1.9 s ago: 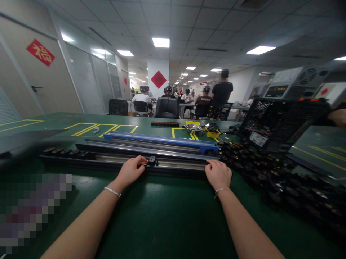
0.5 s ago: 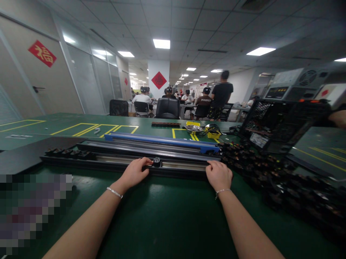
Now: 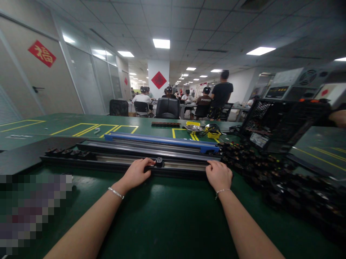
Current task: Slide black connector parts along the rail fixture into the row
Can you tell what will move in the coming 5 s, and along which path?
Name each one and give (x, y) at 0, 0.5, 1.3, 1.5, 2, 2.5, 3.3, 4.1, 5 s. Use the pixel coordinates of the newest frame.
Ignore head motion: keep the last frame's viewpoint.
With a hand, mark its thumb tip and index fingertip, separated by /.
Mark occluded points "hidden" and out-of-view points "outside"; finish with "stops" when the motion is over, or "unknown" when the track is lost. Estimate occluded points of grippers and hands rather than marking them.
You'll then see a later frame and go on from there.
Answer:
small black connector part: (159, 162) (161, 162) (164, 162) (164, 162) (164, 162) (165, 162) (168, 162) (173, 163) (179, 164)
left hand: (149, 171)/(154, 165) (150, 173)/(156, 165) (152, 175)/(159, 165) (152, 175)/(159, 165) (152, 177)/(160, 164) (153, 180)/(162, 164) stops
right hand: (211, 166)/(207, 162) (191, 167)/(188, 162) (173, 176)/(168, 166) (173, 176)/(168, 165) (175, 175)/(167, 167) (178, 175)/(168, 167) (181, 176)/(172, 167) (187, 176)/(176, 168) (195, 177)/(183, 168)

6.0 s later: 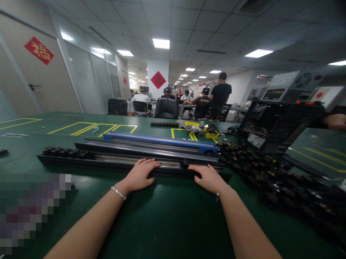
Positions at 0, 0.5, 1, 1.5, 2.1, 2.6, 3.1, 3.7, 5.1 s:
small black connector part: (184, 163) (185, 164) (188, 164) (189, 164) (191, 164) (193, 164) (195, 164) stops
right hand: (196, 177)/(188, 168) (200, 177)/(188, 168) (203, 176)/(191, 168) (204, 176)/(192, 168) (206, 175)/(194, 169) (206, 175)/(196, 170) (207, 174)/(198, 171) (207, 172)/(200, 172) (196, 165)/(192, 162)

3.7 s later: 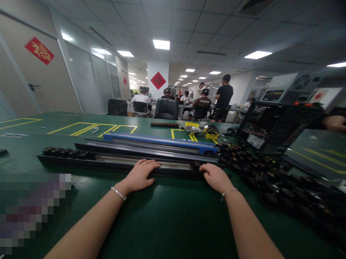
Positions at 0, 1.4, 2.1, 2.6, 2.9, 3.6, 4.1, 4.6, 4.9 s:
small black connector part: (197, 165) (197, 165) (198, 165) (200, 165) (200, 166) (202, 165) (203, 166) stops
right hand: (207, 173)/(199, 172) (195, 165)/(192, 163) (197, 165)/(194, 163) (198, 166)/(195, 163) (199, 166)/(196, 163) (201, 166)/(198, 164) (201, 166)/(199, 164) (203, 166)/(201, 164) (204, 165)/(202, 163)

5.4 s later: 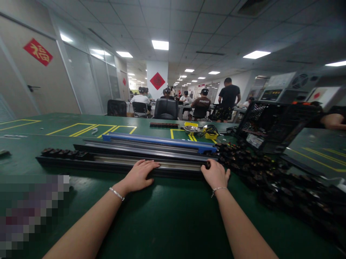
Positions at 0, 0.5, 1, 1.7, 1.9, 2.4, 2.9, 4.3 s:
small black connector part: (208, 165) (211, 166) (213, 166) (219, 166) (220, 166) (221, 166) (223, 166) (228, 167)
right hand: (204, 166)/(207, 161) (208, 166)/(212, 163) (209, 166)/(212, 163) (214, 166)/(220, 163) (215, 166)/(221, 163) (216, 166)/(221, 163) (218, 167)/(221, 163) (223, 168)/(226, 164)

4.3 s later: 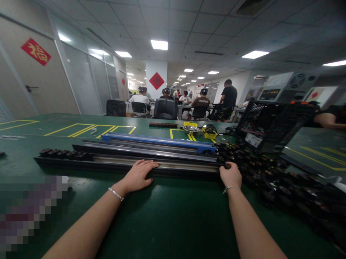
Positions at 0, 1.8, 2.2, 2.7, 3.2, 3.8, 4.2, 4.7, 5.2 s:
small black connector part: (81, 155) (81, 155) (81, 155) (80, 156) (83, 157) (90, 157) (95, 157) (99, 157) (103, 157)
left hand: (150, 180)/(159, 166) (111, 157)/(106, 151) (103, 157)/(94, 156) (98, 157)/(91, 157) (97, 157)/(94, 155) (97, 157)/(87, 155) (102, 157)/(93, 157) (106, 157)/(98, 157) (109, 157)/(102, 157)

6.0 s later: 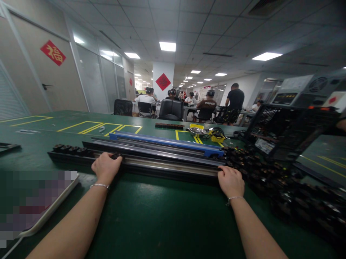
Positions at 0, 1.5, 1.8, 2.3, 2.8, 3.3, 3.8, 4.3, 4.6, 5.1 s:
small black connector part: (115, 156) (123, 158) (124, 157) (128, 158) (131, 158) (132, 158) (135, 159) (136, 159) stops
left hand: (119, 156)/(112, 156) (127, 158)/(122, 158) (129, 158)/(123, 158) (132, 159)/(126, 158) (134, 159)/(129, 158) (136, 160)/(130, 158) (138, 160)/(132, 158) (140, 160)/(134, 159) stops

